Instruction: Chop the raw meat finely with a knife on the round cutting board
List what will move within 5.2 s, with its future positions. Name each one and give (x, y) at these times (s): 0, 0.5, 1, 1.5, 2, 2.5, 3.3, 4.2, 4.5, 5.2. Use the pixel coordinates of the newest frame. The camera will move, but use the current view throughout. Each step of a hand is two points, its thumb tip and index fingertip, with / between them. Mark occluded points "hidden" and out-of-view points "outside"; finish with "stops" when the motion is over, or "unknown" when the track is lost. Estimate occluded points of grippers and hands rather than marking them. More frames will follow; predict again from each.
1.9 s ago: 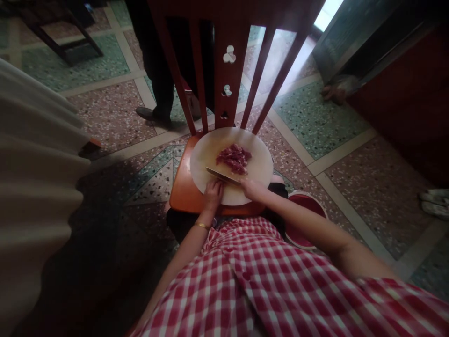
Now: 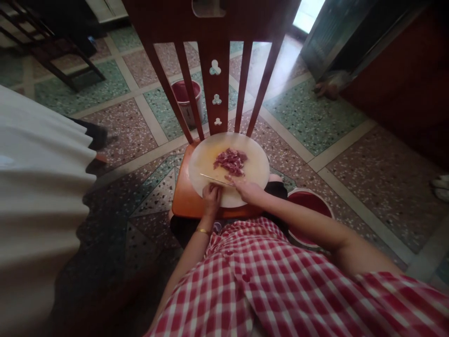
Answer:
kitchen cleaver: (218, 181) (205, 180) (221, 186) (214, 184) (215, 185) (222, 181) (224, 180) (223, 181) (222, 182) (219, 185)
right hand: (241, 190)/(229, 179) (225, 188)/(218, 182) (241, 194)/(230, 185) (235, 192)/(225, 183) (234, 194)/(225, 186) (242, 192)/(234, 183) stops

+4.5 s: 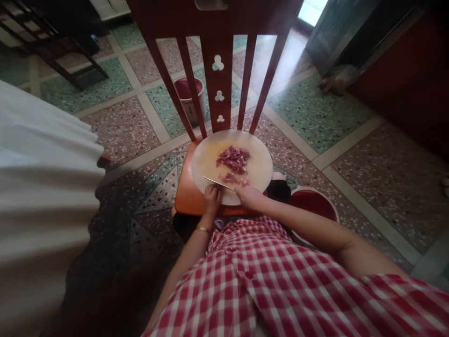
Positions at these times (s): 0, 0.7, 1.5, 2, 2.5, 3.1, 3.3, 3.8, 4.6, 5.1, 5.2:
kitchen cleaver: (224, 180) (221, 182) (219, 184) (223, 182) (224, 182) (215, 180) (207, 179) (212, 181) (218, 185) (223, 182) (219, 184)

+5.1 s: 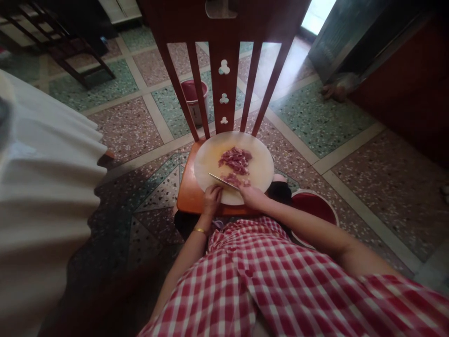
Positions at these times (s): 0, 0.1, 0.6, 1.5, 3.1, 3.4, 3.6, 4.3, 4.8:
kitchen cleaver: (225, 182) (221, 184) (210, 181) (225, 175) (236, 162) (225, 172) (235, 167) (221, 176) (231, 175)
small chunk of raw meat: hidden hidden hidden hidden (203, 154) (215, 180) (227, 180) (221, 182) (222, 179)
left hand: (220, 191)/(222, 188) (219, 191)/(222, 188) (220, 192)/(222, 190) (221, 189)/(224, 186) (210, 158)/(208, 157) (221, 182)/(217, 184) (228, 182)/(226, 183) (225, 184)/(227, 183) (227, 183)/(228, 179)
right hand: (243, 196)/(238, 190) (242, 197)/(237, 192) (229, 191)/(223, 186) (242, 186)/(237, 181) (251, 170)/(248, 169) (237, 179)/(237, 177) (246, 178)/(246, 176) (239, 186)/(235, 184) (252, 189)/(244, 182)

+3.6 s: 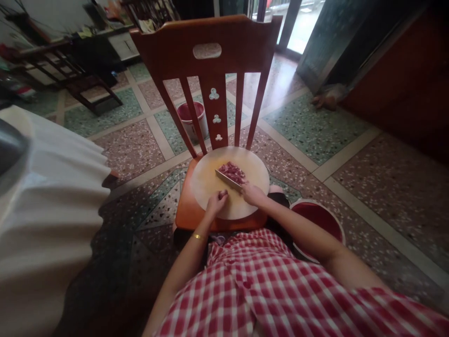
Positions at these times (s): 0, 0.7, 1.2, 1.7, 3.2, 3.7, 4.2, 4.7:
kitchen cleaver: (230, 181) (217, 191) (227, 189) (209, 186) (211, 187) (222, 191) (211, 189) (223, 192)
right hand: (241, 191)/(241, 189) (234, 200)/(231, 198) (247, 202)/(240, 196) (225, 196)/(223, 193) (229, 197)/(224, 194) (244, 204)/(238, 198) (230, 198)/(225, 194) (240, 204)/(235, 198)

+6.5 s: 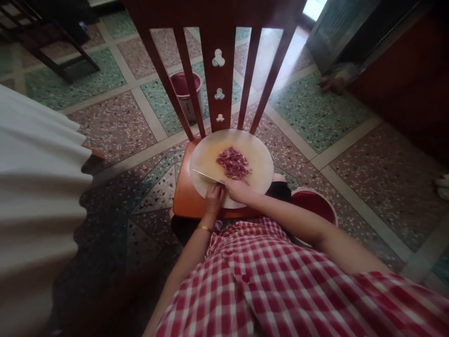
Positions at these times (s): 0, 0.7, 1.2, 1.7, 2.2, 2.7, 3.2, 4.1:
kitchen cleaver: (210, 178) (219, 184) (221, 183) (224, 183) (227, 182) (206, 181) (223, 186) (221, 185)
left hand: (222, 188)/(223, 187) (222, 189)/(223, 188) (234, 196)/(235, 197) (222, 190)/(223, 188) stops
right hand: (230, 189)/(224, 184) (242, 195)/(232, 188) unknown

